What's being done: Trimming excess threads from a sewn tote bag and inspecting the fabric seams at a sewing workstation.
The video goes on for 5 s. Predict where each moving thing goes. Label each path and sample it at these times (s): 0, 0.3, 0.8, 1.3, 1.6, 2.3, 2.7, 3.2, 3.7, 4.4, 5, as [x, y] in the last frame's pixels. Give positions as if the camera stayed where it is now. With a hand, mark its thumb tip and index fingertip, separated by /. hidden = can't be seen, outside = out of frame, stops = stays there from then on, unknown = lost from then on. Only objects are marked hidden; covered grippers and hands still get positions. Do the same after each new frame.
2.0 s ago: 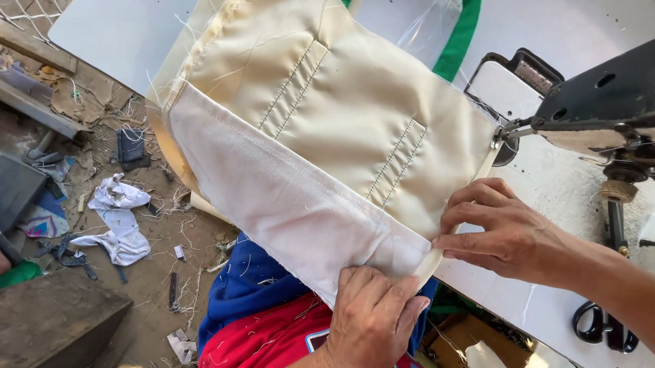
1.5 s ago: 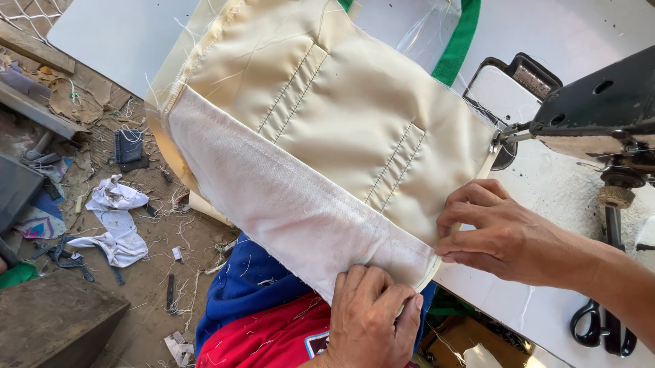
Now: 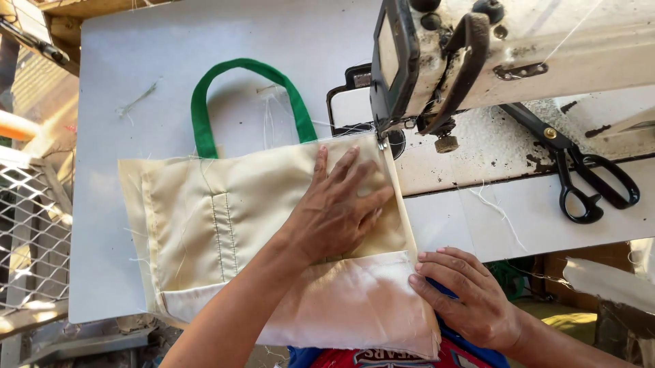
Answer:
cream and white tote bag with green handles: [278, 245] [279, 245] [280, 240] [277, 236] [274, 221] [271, 145] [274, 153] [272, 154] [270, 155] [270, 162] [277, 106]
left hand: [382, 214]/[393, 190] [391, 260]/[411, 245] [399, 265]/[411, 233] [392, 263]/[402, 234] [388, 248]/[401, 216] [366, 179]/[383, 155] [384, 252]/[361, 214] [384, 297]/[340, 277] [394, 321]/[355, 275] [330, 275]/[321, 240] [346, 292]/[339, 242]
right hand: [432, 295]/[412, 281] [429, 296]/[408, 278] [426, 295]/[406, 275] [429, 293]/[406, 274] [429, 271]/[403, 256] [401, 197]/[384, 185] [398, 203]/[387, 193] [393, 267]/[378, 258] [406, 266]/[392, 255] [404, 238]/[403, 230] [339, 272]/[339, 265]

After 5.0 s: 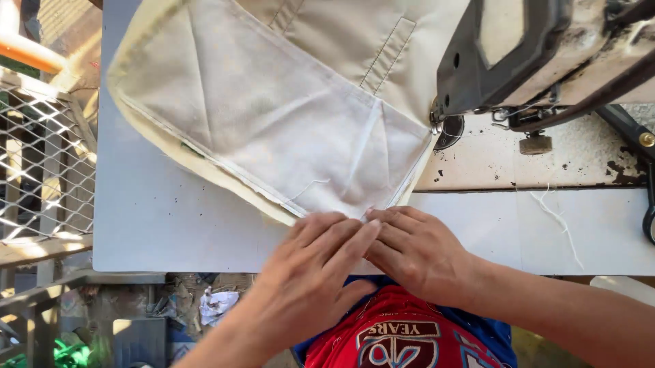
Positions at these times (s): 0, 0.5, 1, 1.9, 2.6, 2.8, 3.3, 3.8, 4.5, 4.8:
cream and white tote bag with green handles: [317, 56] [310, 63] [305, 72] [307, 68] [310, 65] [310, 66] [312, 66] [310, 66] [295, 85] [299, 117]
left hand: [366, 273]/[367, 222] [365, 238]/[361, 241] [360, 245]/[359, 236] [371, 242]/[361, 242] [365, 233]/[349, 238] [363, 233]/[350, 239] [367, 237]/[350, 237] [356, 232]/[346, 243] [386, 259]/[397, 249] [427, 220]/[433, 210]
right hand: [360, 252]/[361, 244] [430, 279]/[425, 266] [387, 213]/[374, 206] [380, 217]/[388, 214] [385, 214]/[395, 213] [381, 214]/[394, 215] [385, 214]/[396, 214] [381, 212]/[395, 212] [402, 254]/[400, 239] [443, 262]/[433, 255]

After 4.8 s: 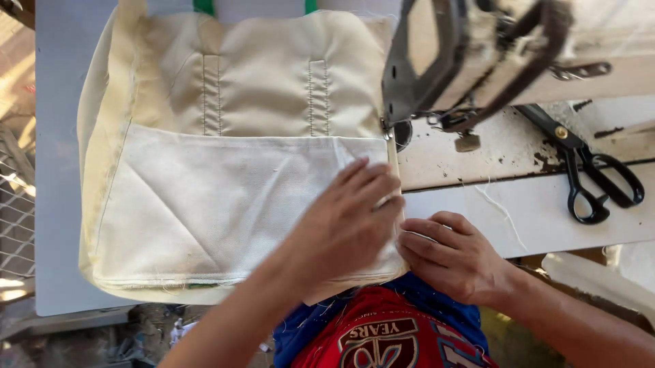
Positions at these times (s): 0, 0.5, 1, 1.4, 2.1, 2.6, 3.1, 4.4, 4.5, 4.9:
cream and white tote bag with green handles: [261, 133] [266, 139] [270, 142] [269, 131] [267, 75] [261, 58] [258, 51] [253, 50] stops
left hand: [391, 220]/[396, 211] [379, 228]/[397, 217] [384, 229]/[400, 211] [377, 227]/[393, 209] [369, 157]/[385, 150] [388, 179]/[376, 152] [377, 182]/[382, 179] [374, 165]/[385, 159] [366, 169]/[370, 164] [354, 149]/[349, 153]
right hand: [410, 259]/[401, 253] [422, 266]/[402, 251] [419, 272]/[406, 256] [418, 266]/[399, 250] [400, 194]/[394, 188] [412, 176]/[392, 165] [399, 182]/[391, 170] [403, 178]/[388, 169] [423, 164]/[392, 161] [385, 157]/[397, 173]

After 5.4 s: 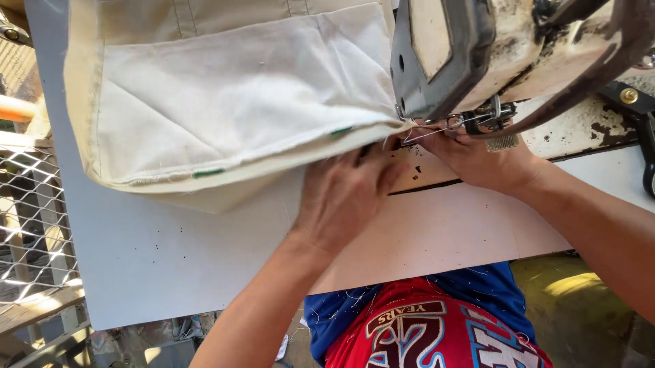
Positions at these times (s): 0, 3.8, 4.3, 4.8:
cream and white tote bag with green handles: [242, 33] outside outside outside
left hand: [404, 160]/[389, 124] [398, 144]/[398, 152] [390, 135]/[383, 148] [391, 136]/[392, 136]

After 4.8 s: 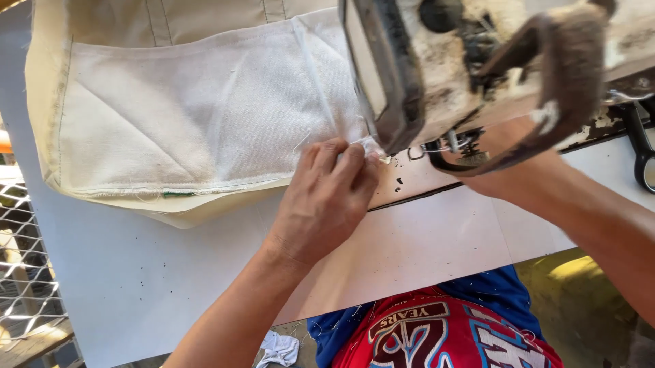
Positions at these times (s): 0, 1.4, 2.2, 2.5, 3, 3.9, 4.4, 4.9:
cream and white tote bag with green handles: [217, 36] [223, 49] [208, 45] [207, 44] [200, 40] [202, 191] [199, 181] [195, 186]
left hand: [367, 165]/[370, 164] [384, 169]/[378, 173] [372, 157]/[374, 156] [372, 149]/[381, 139] [370, 151]/[374, 148] [397, 155]/[391, 151] [384, 182]/[381, 190] [382, 183]/[384, 181]
right hand: [575, 109]/[607, 134] [415, 192]/[398, 165] [397, 174]/[381, 141] [392, 193]/[394, 133] [401, 191]/[401, 139] [426, 164]/[428, 145] [421, 213]/[417, 169] [394, 243]/[394, 176]

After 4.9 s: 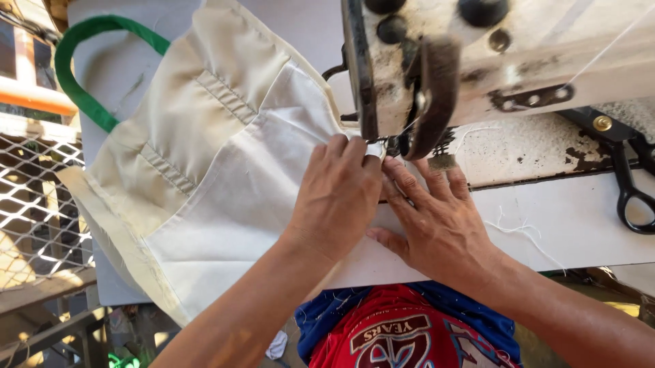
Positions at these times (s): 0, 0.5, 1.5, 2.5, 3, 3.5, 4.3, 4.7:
cream and white tote bag with green handles: [210, 151] [220, 146] [213, 158] [200, 162] stops
left hand: [367, 177]/[369, 175] [366, 164]/[362, 172] [378, 176]/[378, 170] [373, 200]/[364, 192] [375, 188]/[372, 185] [374, 188]/[371, 190] [366, 186]/[372, 178] [369, 218]/[374, 183]
right hand: [371, 232]/[380, 172] [364, 232]/[378, 171] [403, 172]/[378, 147] [404, 165]/[404, 180] [407, 176]/[392, 170] [391, 172]/[401, 179] [395, 160]/[407, 162] [398, 154]/[405, 160]

